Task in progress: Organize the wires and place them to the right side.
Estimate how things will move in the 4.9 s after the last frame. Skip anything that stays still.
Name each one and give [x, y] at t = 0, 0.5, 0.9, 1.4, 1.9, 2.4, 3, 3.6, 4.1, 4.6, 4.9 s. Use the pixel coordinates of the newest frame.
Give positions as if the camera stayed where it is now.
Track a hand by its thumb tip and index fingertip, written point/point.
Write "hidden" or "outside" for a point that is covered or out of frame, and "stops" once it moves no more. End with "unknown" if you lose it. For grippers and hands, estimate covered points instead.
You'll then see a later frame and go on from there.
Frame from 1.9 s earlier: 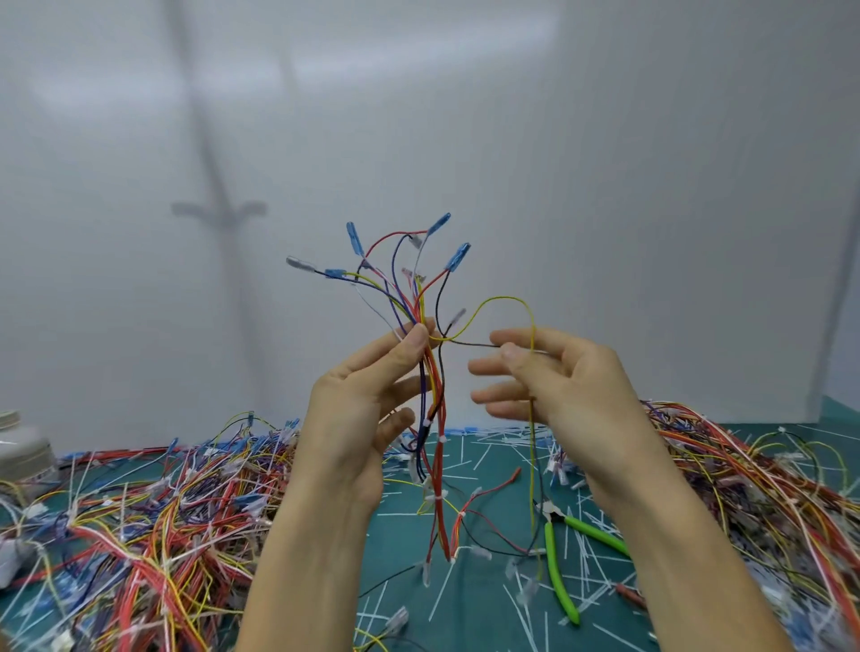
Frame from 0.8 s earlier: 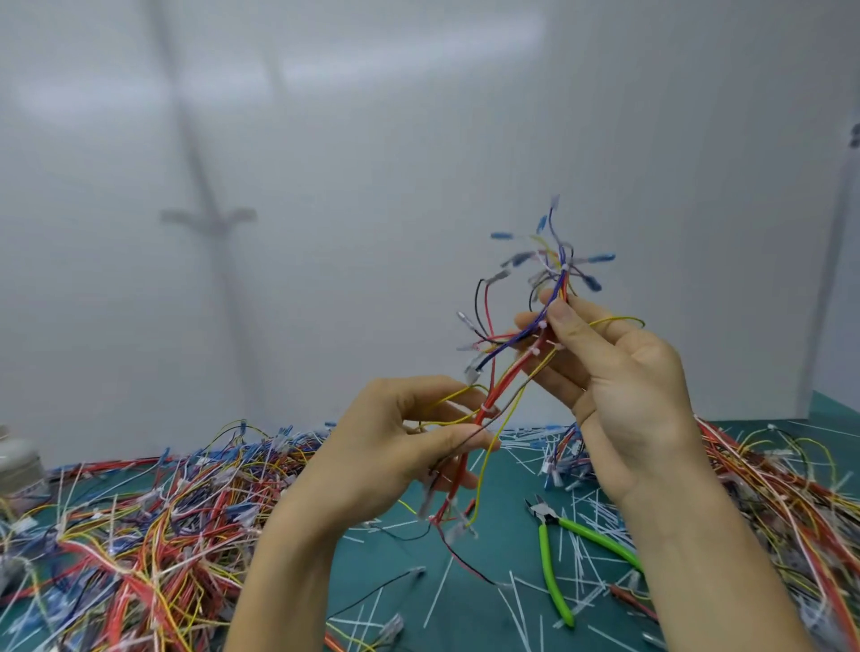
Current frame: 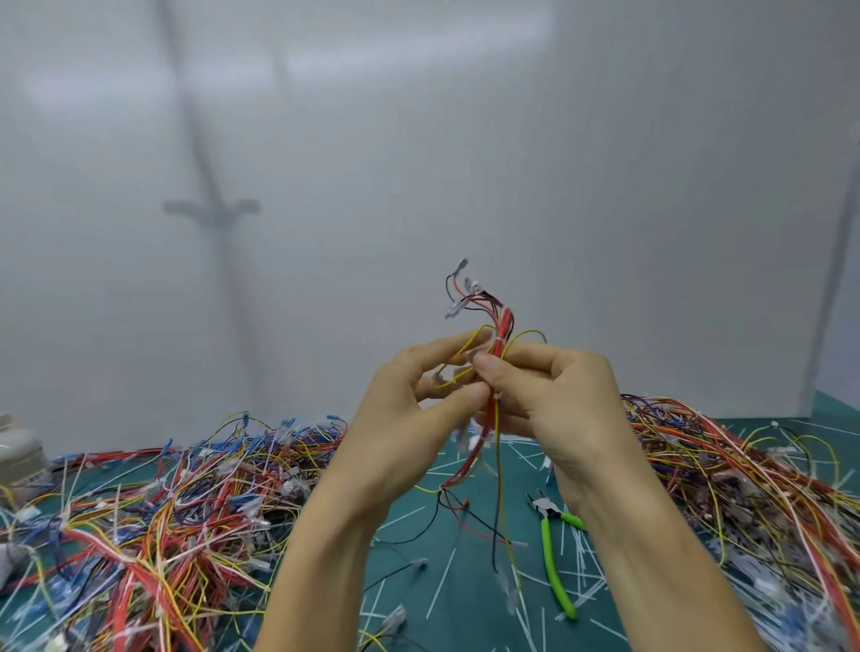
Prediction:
multicolored wire harness: [494, 352] [551, 351] [580, 349] [552, 364] [540, 355] [528, 361] [543, 350] [638, 335] [738, 491] [739, 475] [739, 475]
left hand: [486, 383]/[486, 330] [468, 463]/[470, 457] [462, 432]/[468, 426] [452, 406]/[494, 385] [461, 374]/[466, 382] [434, 353]/[449, 352] [477, 476]/[471, 486] [561, 456]/[577, 466] [709, 595]/[702, 593] [518, 466]/[532, 479] [356, 456]/[343, 455]
right hand: [474, 356]/[467, 368] [552, 306]/[539, 316] [580, 290]/[565, 297] [554, 310]/[534, 312] [557, 310]/[539, 317] [544, 322]/[528, 325] [538, 313]/[515, 315] [638, 287]/[607, 279] [656, 420]/[663, 391] [568, 413]/[563, 394] [497, 453]/[494, 432]

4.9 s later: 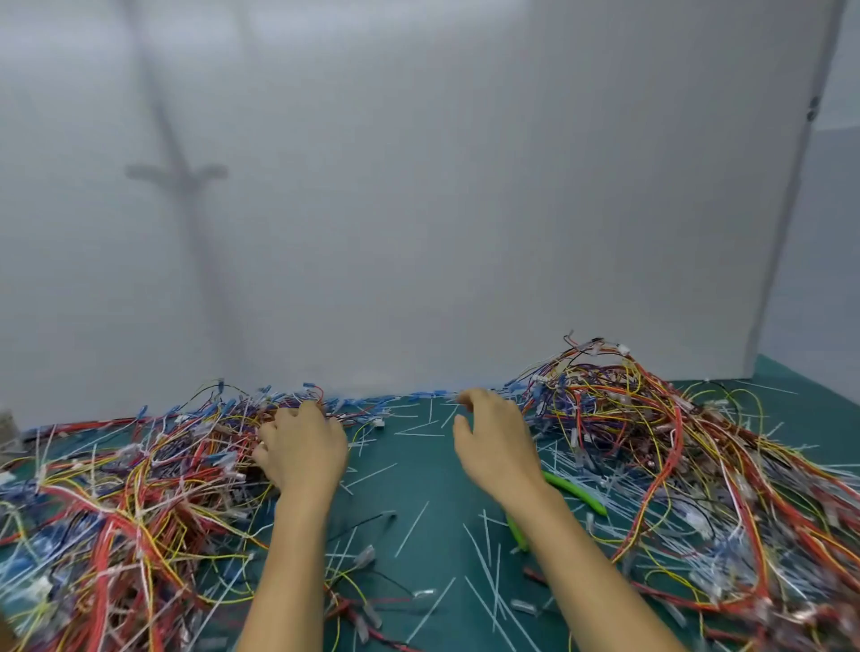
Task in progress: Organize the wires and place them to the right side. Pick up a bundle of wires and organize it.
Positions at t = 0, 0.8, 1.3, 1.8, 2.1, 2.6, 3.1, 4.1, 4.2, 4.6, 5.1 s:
multicolored wire harness: hidden hidden [252, 458] [300, 413] [392, 379] [452, 362] [453, 387] [450, 370] [434, 365] [392, 343] [395, 345]
left hand: [329, 417]/[316, 417] [228, 419]/[200, 417] [234, 433]/[226, 380] [329, 367]/[286, 322] [390, 354]/[387, 308] [367, 371]/[342, 418] [365, 348]/[314, 381] [468, 370]/[450, 355] [459, 347]/[427, 346] [375, 303]/[372, 301] [381, 310]/[368, 306]
right hand: [461, 410]/[460, 392] [437, 421]/[434, 405] [440, 398]/[429, 391] [387, 370]/[373, 372] [404, 345]/[406, 349] [481, 318]/[484, 317] [453, 346]/[465, 345] [433, 322]/[440, 324] [431, 314]/[426, 322] [429, 357]/[445, 331] [479, 315]/[475, 319]

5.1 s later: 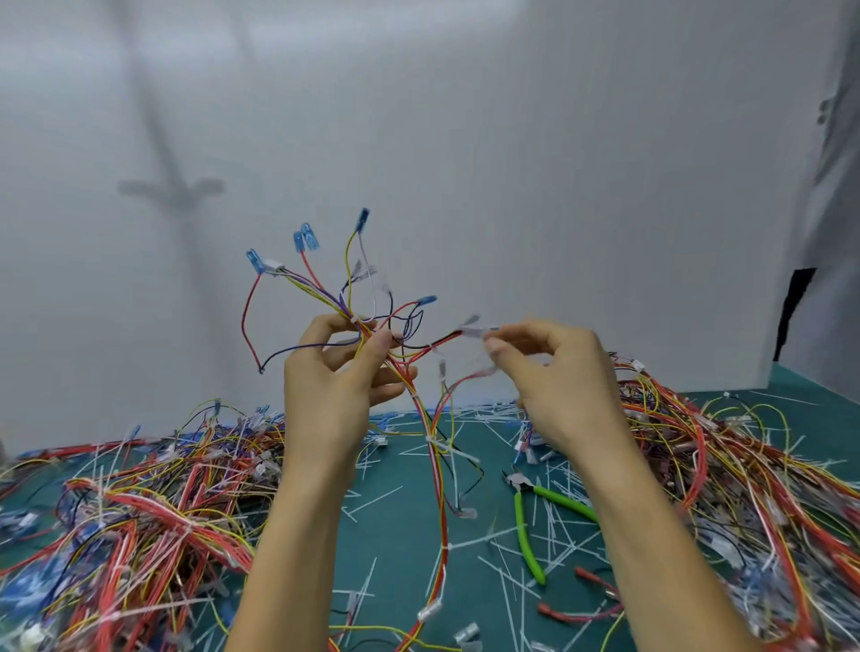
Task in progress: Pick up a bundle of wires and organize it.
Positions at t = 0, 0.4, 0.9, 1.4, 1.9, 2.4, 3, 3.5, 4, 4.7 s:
multicolored wire harness: [402, 367] [472, 361] [553, 340] [619, 319] [545, 356] [461, 346] [440, 384] [479, 348] [415, 366] [415, 362]
left hand: [386, 330]/[372, 326] [452, 379]/[465, 318] [382, 424]/[400, 390] [300, 496]/[326, 481] [339, 445]/[363, 435] [444, 306]/[453, 325] [430, 342]/[452, 346] [430, 338]/[435, 335] [418, 340]/[418, 339] [405, 333]/[412, 333]
right hand: [490, 334]/[486, 338] [444, 355]/[438, 331] [549, 293]/[539, 289] [628, 270]/[632, 254] [534, 306]/[523, 331] [440, 343]/[436, 318] [444, 382]/[447, 374] [454, 353]/[476, 350] [455, 374]/[450, 342] [493, 316]/[493, 309]

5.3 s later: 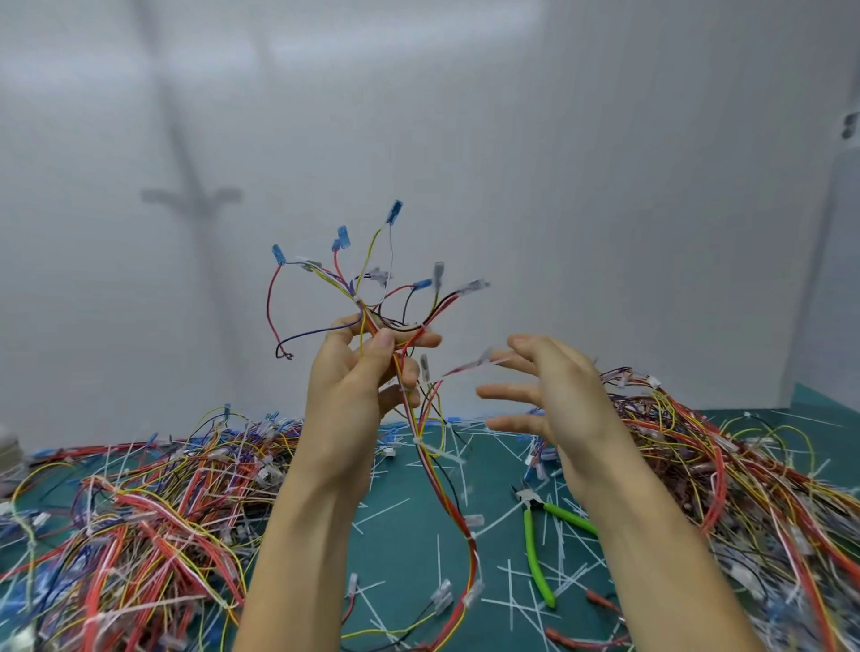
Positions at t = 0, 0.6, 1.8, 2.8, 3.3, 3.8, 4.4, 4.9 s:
multicolored wire harness: [396, 356] [400, 360] [552, 334] [538, 337] [528, 341] [496, 359] [439, 398] [448, 402]
left hand: [386, 330]/[394, 323] [388, 322]/[391, 313] [437, 441]/[432, 454] [432, 399]/[442, 409] [361, 462]/[370, 462] [327, 460]/[331, 458] [411, 321]/[433, 331] [452, 382]/[448, 358]
right hand: [512, 341]/[499, 341] [423, 402]/[415, 420] [574, 298]/[562, 311] [548, 304]/[537, 317] [534, 311]/[528, 321] [498, 336]/[494, 344] [441, 429]/[446, 433] [560, 332]/[525, 324]

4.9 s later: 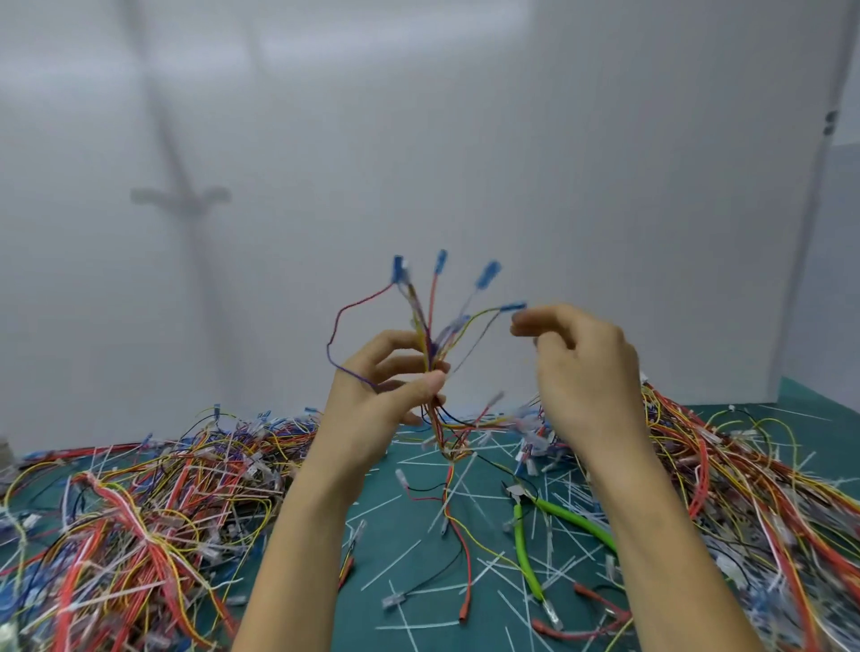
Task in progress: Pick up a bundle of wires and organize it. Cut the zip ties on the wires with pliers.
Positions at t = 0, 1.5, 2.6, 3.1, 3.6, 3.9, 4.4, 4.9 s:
multicolored wire harness: [434, 397] [403, 397] [410, 381] [399, 377] [396, 374] [402, 374] [403, 375] [409, 378]
green-handled cutting pliers: [535, 524] [532, 523] [488, 348] [445, 396] [441, 396] [445, 399] [450, 400] [472, 357]
left hand: [438, 377]/[434, 353] [403, 340]/[404, 353] [398, 342]/[405, 335] [389, 329]/[392, 324] [390, 329]/[395, 322] [394, 334]/[403, 326] [390, 337]/[401, 333] [392, 331]/[401, 321]
right hand: [543, 326]/[509, 318] [543, 494]/[545, 471] [453, 335]/[463, 349] [413, 373]/[422, 419] [425, 363]/[430, 416] [426, 361]/[431, 419] [426, 364]/[439, 423] [435, 370]/[447, 369]

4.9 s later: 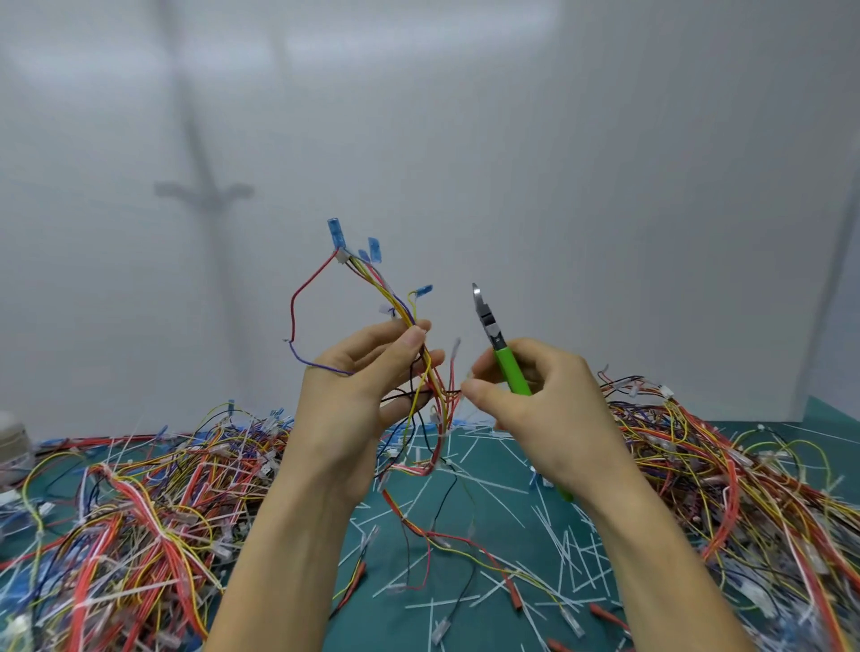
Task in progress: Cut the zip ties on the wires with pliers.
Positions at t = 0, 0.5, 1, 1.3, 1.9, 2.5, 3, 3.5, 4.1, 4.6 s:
multicolored wire harness: [434, 386] [461, 381] [495, 373] [469, 375] [447, 370] [411, 363] [411, 361] [410, 357] [393, 362] [399, 356]
green-handled cutting pliers: [511, 370] [511, 365] [560, 351] [543, 352] [526, 352] [549, 360] [526, 364] [552, 348] [512, 402] [515, 401]
left hand: [419, 337]/[428, 327] [464, 348]/[461, 336] [512, 389]/[493, 384] [471, 376]/[471, 379] [469, 349]/[471, 340] [421, 342]/[429, 305] [440, 339]/[437, 289] [447, 354]/[432, 282] [431, 355]/[423, 275] [441, 363]/[436, 274]
right hand: [460, 378]/[473, 378] [449, 381]/[468, 374] [495, 350]/[518, 348] [488, 356]/[498, 346] [497, 391]/[481, 357] [507, 366]/[504, 358] [471, 367]/[487, 362] [499, 335]/[516, 339] [467, 398]/[490, 413] [478, 395]/[498, 416]

